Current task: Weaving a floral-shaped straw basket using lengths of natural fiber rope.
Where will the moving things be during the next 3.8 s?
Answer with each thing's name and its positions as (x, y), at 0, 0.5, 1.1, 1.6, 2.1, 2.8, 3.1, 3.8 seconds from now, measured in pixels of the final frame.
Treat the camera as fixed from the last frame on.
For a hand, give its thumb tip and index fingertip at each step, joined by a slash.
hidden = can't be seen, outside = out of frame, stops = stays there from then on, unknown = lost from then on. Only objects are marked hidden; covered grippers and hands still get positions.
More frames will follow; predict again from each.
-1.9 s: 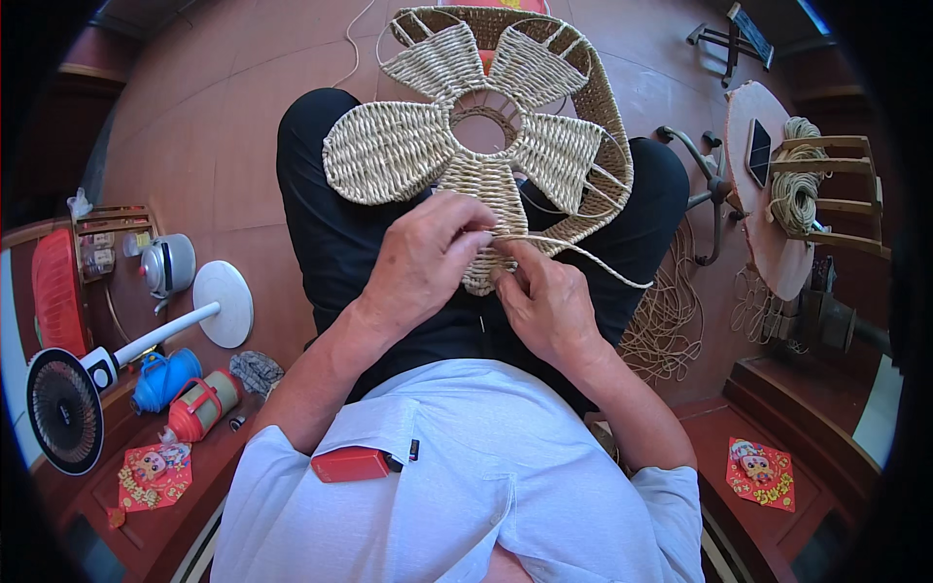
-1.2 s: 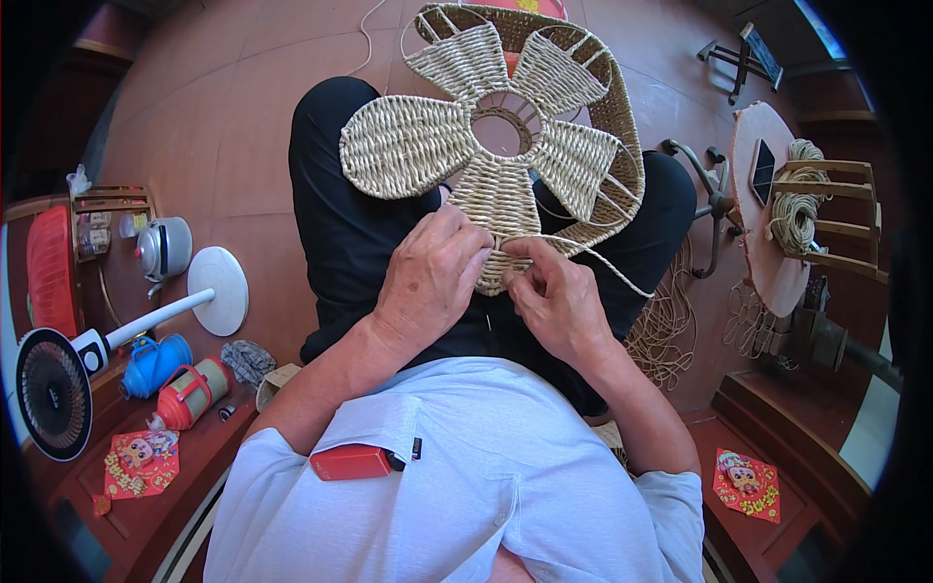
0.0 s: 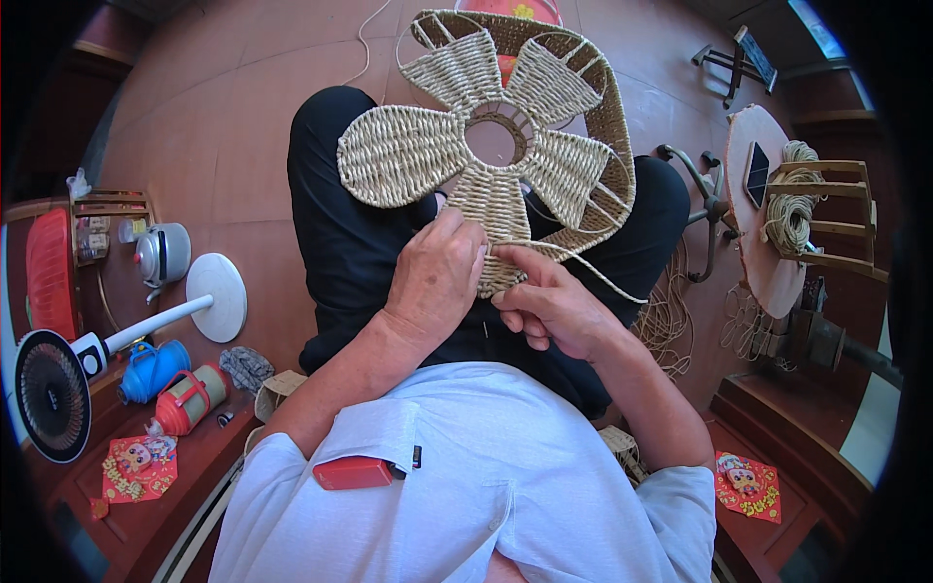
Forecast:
length of natural fiber rope: (554, 248) (549, 250) (548, 257) (420, 231) (443, 246) (440, 240) (402, 250) (289, 266)
left hand: (479, 249)/(477, 244) (462, 259)/(458, 248) (485, 260)/(475, 257) (363, 178)/(368, 169) (429, 248)/(416, 240) (429, 244)/(428, 237) (354, 230)/(361, 216) (103, 281)/(112, 286)
right hand: (499, 298)/(488, 256) (501, 301)/(508, 258) (502, 295)/(504, 256) (482, 282)/(466, 249) (456, 283)/(461, 261) (460, 283)/(473, 254) (459, 284)/(472, 260) (432, 259)/(440, 262)

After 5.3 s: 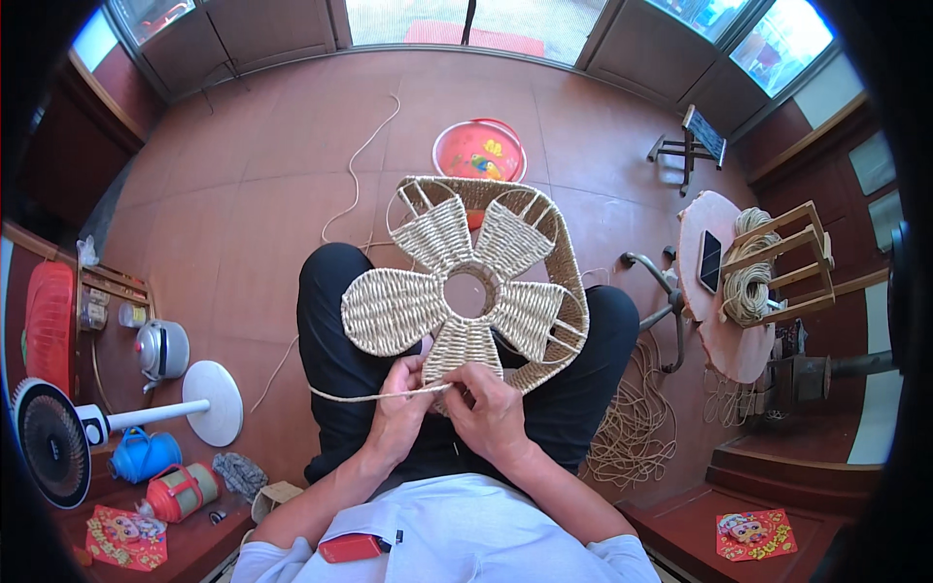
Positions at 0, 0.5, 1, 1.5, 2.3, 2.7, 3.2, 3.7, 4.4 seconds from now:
length of natural fiber rope: (364, 398) (348, 381) (295, 380) (312, 381) (381, 362) (385, 372) (397, 389) (399, 385) (348, 383)
left hand: (439, 384)/(433, 361) (421, 392)/(422, 362) (148, 336)/(154, 339) (139, 316)/(139, 295) (330, 374)/(335, 362) (350, 382)/(347, 380) (370, 402)/(372, 411) (369, 392)/(365, 399) (458, 389)/(455, 384)
right hand: (449, 386)/(454, 378) (444, 385)/(449, 375) (451, 376)/(455, 377) (450, 375)/(451, 375) (511, 384)/(519, 357) (497, 400)/(490, 360) (492, 394)/(469, 373) (487, 390)/(471, 366) (485, 390)/(470, 369)

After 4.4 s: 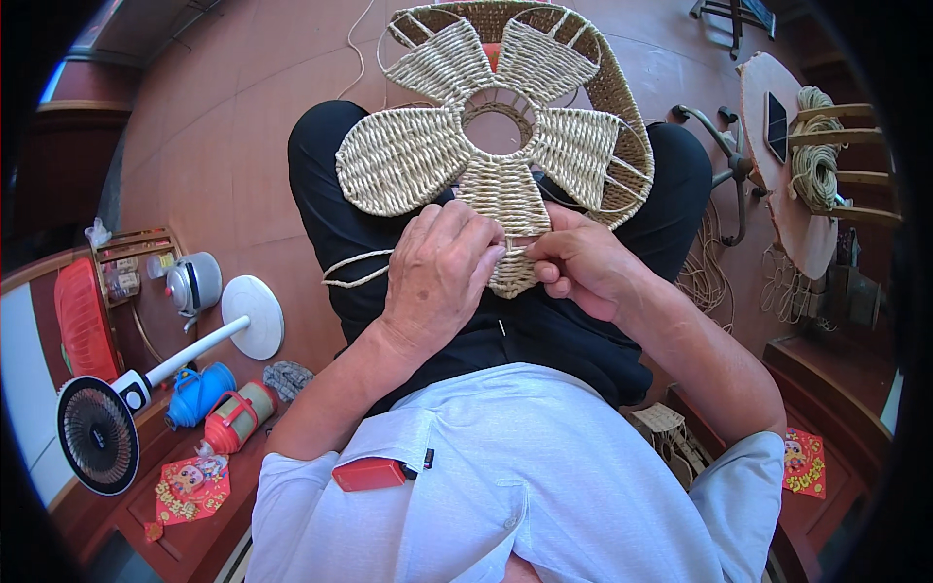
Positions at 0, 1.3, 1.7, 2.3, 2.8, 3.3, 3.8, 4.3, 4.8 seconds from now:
length of natural fiber rope: (357, 259) (386, 257) (527, 237) (369, 267) (712, 215) (451, 228) (578, 244) (580, 292) (564, 301)
left hand: (495, 249)/(490, 242) (586, 226)/(573, 196) (479, 237)/(474, 233) (514, 234)/(508, 226) (643, 263)/(645, 264) (147, 205)/(164, 190) (460, 245)/(465, 253) (428, 200)/(453, 223) (455, 246)/(448, 246)
right hand: (530, 249)/(509, 223) (586, 239)/(560, 245) (585, 224)/(574, 216) (568, 245)/(557, 210) (648, 259)/(640, 157) (752, 220)/(749, 201) (749, 227)/(758, 227) (788, 265)/(790, 264) (721, 261)/(720, 251)

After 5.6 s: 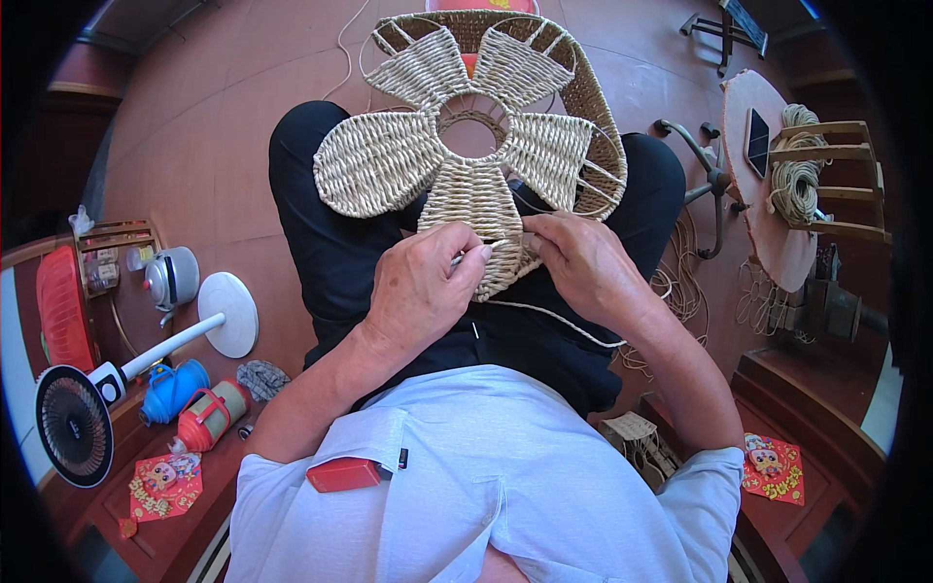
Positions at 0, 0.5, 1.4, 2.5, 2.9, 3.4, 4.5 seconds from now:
length of natural fiber rope: (547, 312) (550, 313) (479, 165) (607, 284) (604, 305) (594, 295) (526, 291)
left hand: (482, 253)/(467, 257) (493, 252)/(476, 256) (110, 113)/(133, 99) (518, 253)/(510, 241) (523, 243)/(515, 237) (548, 299)/(550, 328) (443, 244)/(453, 219)
right hand: (538, 244)/(529, 221) (539, 242)/(526, 212) (672, 195)/(647, 161) (737, 268)/(734, 261) (750, 271)/(758, 272) (661, 274)/(651, 262) (551, 254)/(550, 245)

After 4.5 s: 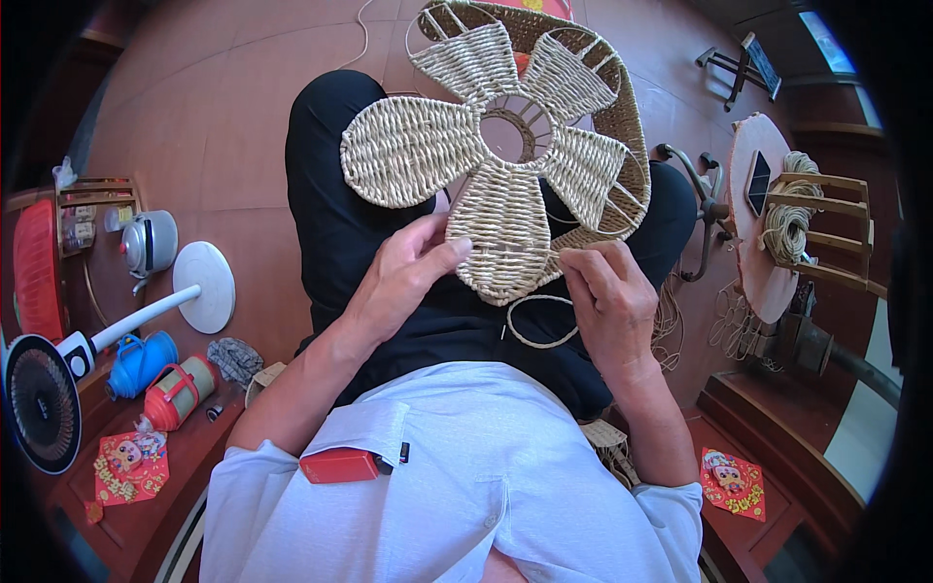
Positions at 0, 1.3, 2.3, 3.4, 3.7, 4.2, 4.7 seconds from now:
length of natural fiber rope: (542, 299) (525, 339) (443, 256) (609, 281) (343, 276) (412, 187) (423, 212)
left hand: (467, 242)/(473, 217) (483, 257)/(492, 199) (391, 236)/(430, 224) (444, 259)/(450, 254) (285, 296)/(292, 282) (227, 204)/(255, 189) (208, 215)/(207, 199)
right hand: (571, 266)/(572, 257) (514, 259)/(517, 248) (470, 260)/(462, 264) (485, 258)/(497, 252) (404, 276)/(406, 246) (808, 161)/(789, 149) (715, 206)/(686, 197)

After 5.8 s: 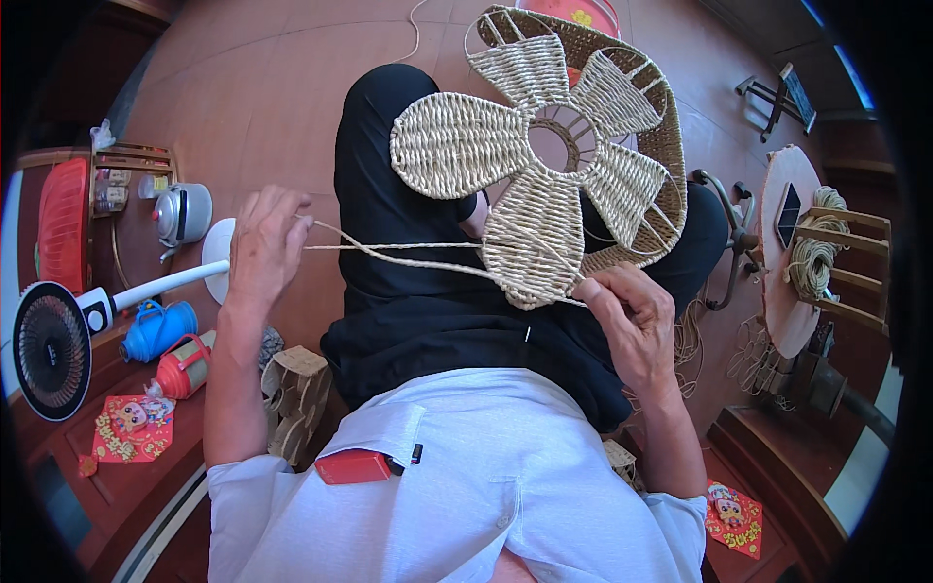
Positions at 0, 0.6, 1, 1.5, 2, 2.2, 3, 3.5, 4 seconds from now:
length of natural fiber rope: (415, 262) (342, 251) (341, 252) (339, 249) (336, 251) (336, 250) (503, 246) (383, 207) (377, 230)
left hand: (310, 215)/(306, 203) (497, 261)/(513, 244) (497, 249)/(510, 225) (483, 256)/(488, 247) (481, 257)/(482, 252) (474, 237)/(491, 228) (458, 198)/(484, 227) (242, 159)/(246, 153) (260, 162)/(264, 156)
right hand: (587, 288)/(589, 287) (592, 307)/(587, 297) (561, 278)/(563, 260) (560, 274)/(559, 258) (541, 263)/(541, 251) (528, 254)/(531, 248) (633, 164)/(580, 187) (551, 260)/(562, 238) (484, 247)/(501, 221)

